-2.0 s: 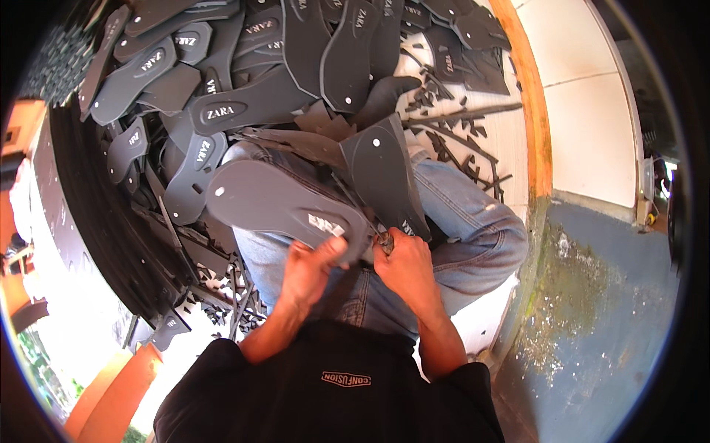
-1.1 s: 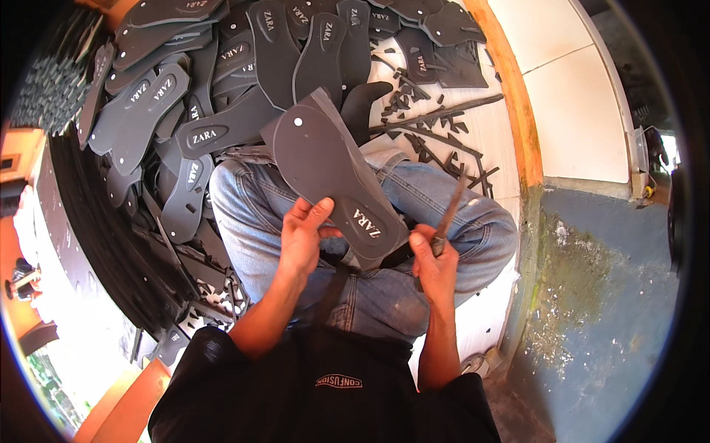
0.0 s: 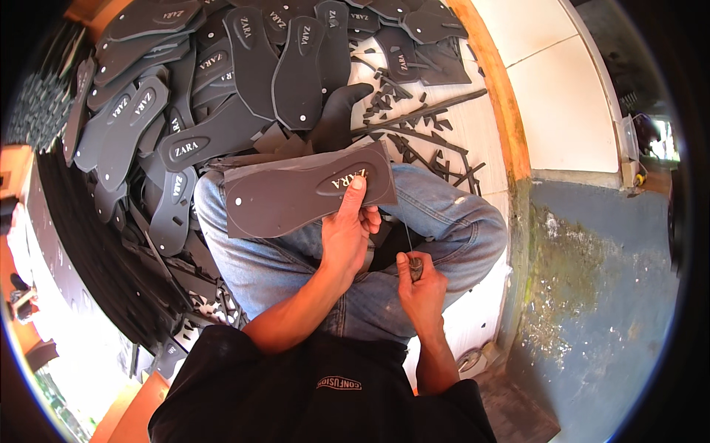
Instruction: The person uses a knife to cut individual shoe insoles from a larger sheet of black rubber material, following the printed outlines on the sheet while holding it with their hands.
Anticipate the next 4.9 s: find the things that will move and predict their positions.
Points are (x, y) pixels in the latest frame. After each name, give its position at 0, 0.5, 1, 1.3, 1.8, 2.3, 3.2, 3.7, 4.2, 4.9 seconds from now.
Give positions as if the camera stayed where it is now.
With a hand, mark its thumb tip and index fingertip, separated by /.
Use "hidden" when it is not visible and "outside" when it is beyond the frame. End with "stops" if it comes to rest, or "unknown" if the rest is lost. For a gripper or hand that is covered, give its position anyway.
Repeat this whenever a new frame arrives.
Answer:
black ZARA insole: (308, 193) (308, 198) (306, 207) (303, 224) (286, 204) (288, 237) (284, 238) (284, 235) stops
dark-handled knife: (412, 250) (402, 245) (395, 240) (390, 218) (396, 235) (406, 312) (381, 308) (384, 302) hidden hidden
left hand: (361, 181)/(365, 184) (358, 187)/(363, 190) (354, 204)/(359, 203) (356, 230)/(360, 226) (312, 234)/(323, 235) (303, 253)/(317, 255) stops
right hand: (402, 256)/(410, 261) (397, 257)/(404, 252) (392, 252)/(394, 239) (380, 224)/(388, 212) (357, 259)/(359, 264) (392, 314)/(411, 321) (376, 310)/(387, 318) (380, 310)/(391, 314) (344, 288)/(355, 274) (314, 221)/(325, 221)

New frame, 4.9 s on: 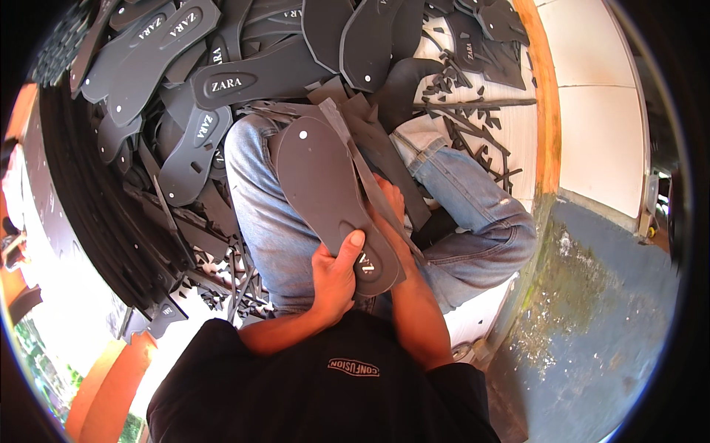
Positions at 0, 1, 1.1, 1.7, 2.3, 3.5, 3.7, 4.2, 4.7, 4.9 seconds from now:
black ZARA insole: (333, 199) (298, 228) (298, 227) (337, 272) (352, 271) (352, 211) (343, 218) (342, 278) (350, 287) (334, 223)
dark-handled knife: hidden (356, 111) (367, 116) (403, 249) (422, 171) (416, 224) (427, 211) (403, 256) (395, 211) (438, 208)
left hand: (354, 232)/(359, 230) (316, 275)/(322, 270) (315, 275)/(322, 270) (342, 200)/(342, 211) (353, 198)/(362, 204) (385, 255)/(385, 247) (365, 260)/(364, 249) (344, 198)/(350, 201) (370, 215)/(372, 218) (260, 156)/(271, 154)
right hand: (355, 189)/(365, 192) (330, 141)/(335, 154) (335, 144)/(337, 160) (391, 247)/(405, 256) (394, 188)/(395, 203) (412, 227)/(416, 228) (399, 234)/(402, 248) (389, 254)/(401, 264) (385, 214)/(396, 218) (424, 208)/(424, 213)

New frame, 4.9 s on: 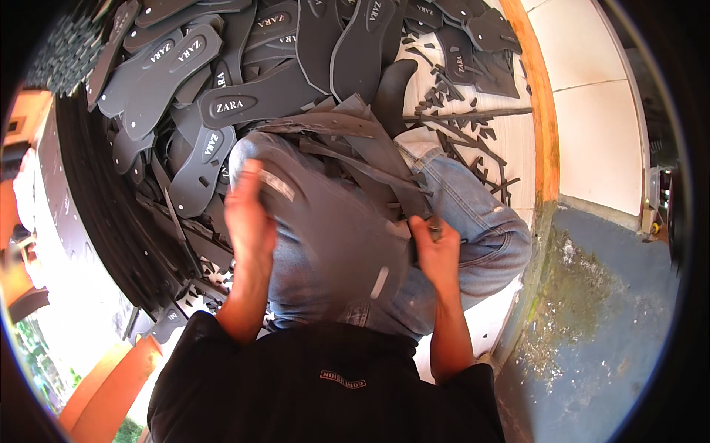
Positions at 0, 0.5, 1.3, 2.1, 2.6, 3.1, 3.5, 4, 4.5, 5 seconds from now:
black ZARA insole: (327, 233) (356, 189) (304, 107) (171, 71) stops
dark-handled knife: (432, 219) (436, 260) (435, 224) (406, 225) (407, 214) (346, 198) (374, 200) (354, 207) (358, 198) (361, 203)
long shiny knife: hidden hidden (166, 227) (179, 227) (177, 224) (334, 179) (289, 214) (302, 209) (308, 210) (302, 216)
left hand: (259, 170)/(270, 168) (396, 224)/(394, 209) (338, 187)/(338, 159) (198, 253)/(180, 247) (202, 254)/(191, 251) (310, 228)/(315, 221) (276, 222)/(270, 209) (281, 227)/(273, 213) (291, 221)/(284, 209) (287, 227)/(275, 210)
right hand: (417, 219)/(418, 225) (428, 264)/(436, 281) (416, 237)/(422, 250) (394, 228)/(402, 230) (395, 225)/(401, 224) (361, 217)/(362, 218) (383, 214)/(376, 234) (367, 211)/(363, 233) (375, 210)/(369, 230) (375, 213)/(367, 231)

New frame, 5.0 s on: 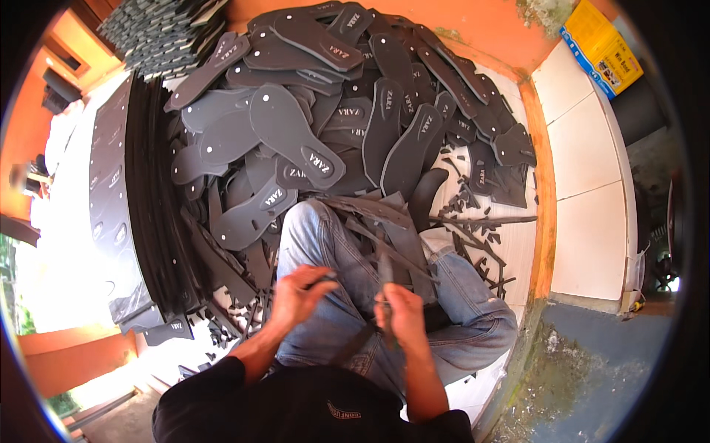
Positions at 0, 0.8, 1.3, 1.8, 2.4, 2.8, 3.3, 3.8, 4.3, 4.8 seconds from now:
dark-handled knife: (386, 277) (422, 278) (413, 285) (406, 279) (530, 277) (559, 280) (432, 317) (404, 335) (401, 338) (397, 331)
long shiny knife: (338, 276) (262, 276) hidden hidden hidden hidden hidden hidden hidden hidden
large black rubber sheet: (112, 199) (112, 199) (114, 202) (197, 194) (346, 224) (363, 237) (380, 243) (402, 255) (398, 253) (395, 255)
left hand: (324, 281)/(316, 265) (211, 280)/(205, 272) (111, 280)/(104, 291) (209, 264)/(216, 257) (177, 256)/(185, 246) (242, 277)/(245, 264) (387, 276)/(391, 284) (390, 283)/(389, 291) (392, 286)/(390, 289) (391, 288)/(388, 306)
right hand: (395, 287)/(385, 300) (426, 287)/(415, 296) (409, 305)/(418, 297) (387, 293)/(387, 284) (517, 269)/(511, 265) (547, 278)/(542, 283) (409, 333)/(409, 331) (394, 350)/(395, 345) (394, 352)/(395, 349) (387, 344)/(387, 342)

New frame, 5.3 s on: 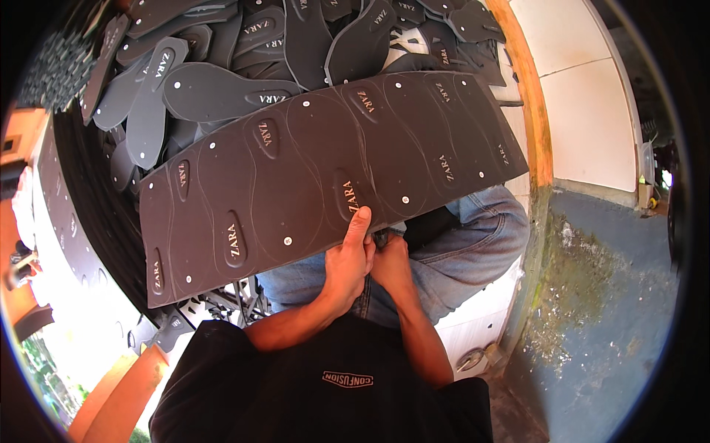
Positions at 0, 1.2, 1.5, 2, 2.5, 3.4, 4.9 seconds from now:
dark-handled knife: (383, 236) hidden hidden (402, 137) (422, 136) (552, 153) (413, 303)
large black rubber sheet: (333, 174) (324, 172) (262, 198) (235, 192) (277, 181) (324, 168) (394, 188)
small black rubber sheet: hidden hidden (443, 134) (466, 117) (466, 117) (504, 111) (459, 52)
left hand: (365, 207)/(365, 230) (361, 207)/(362, 236) (352, 246)/(356, 261) (294, 241)/(315, 263) (301, 254)/(317, 242) (234, 268)/(236, 246) (348, 232)/(357, 234)
right hand: (365, 237)/(369, 235) (376, 153)/(380, 157) (364, 121)/(370, 128) (380, 143)/(377, 142) (394, 179)/(398, 168) (538, 139)/(536, 143) (409, 322)/(405, 315)

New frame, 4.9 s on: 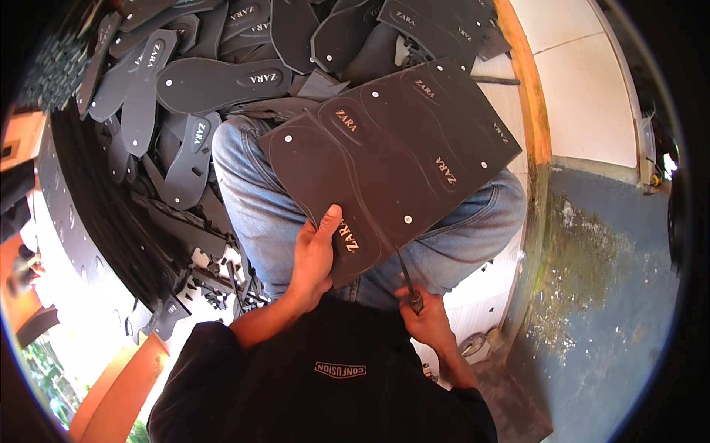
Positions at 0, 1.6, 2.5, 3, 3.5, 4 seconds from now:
large black rubber sheet: (383, 161) (361, 133) (358, 127) (329, 105) (414, 167) (403, 170)
rough-cut black ZARA insole: hidden hidden hidden (276, 185) (334, 207) (320, 213)
left hand: (336, 205)/(347, 209) (339, 187)/(347, 193) (318, 177)/(329, 186) (297, 189)/(314, 192) (325, 174)/(333, 175) (314, 188)/(321, 184)
right hand: (404, 303)/(400, 295) (347, 222)/(354, 196) (357, 169)/(361, 154) (327, 141)/(331, 129) (367, 187)/(369, 173) (352, 173)/(357, 161)

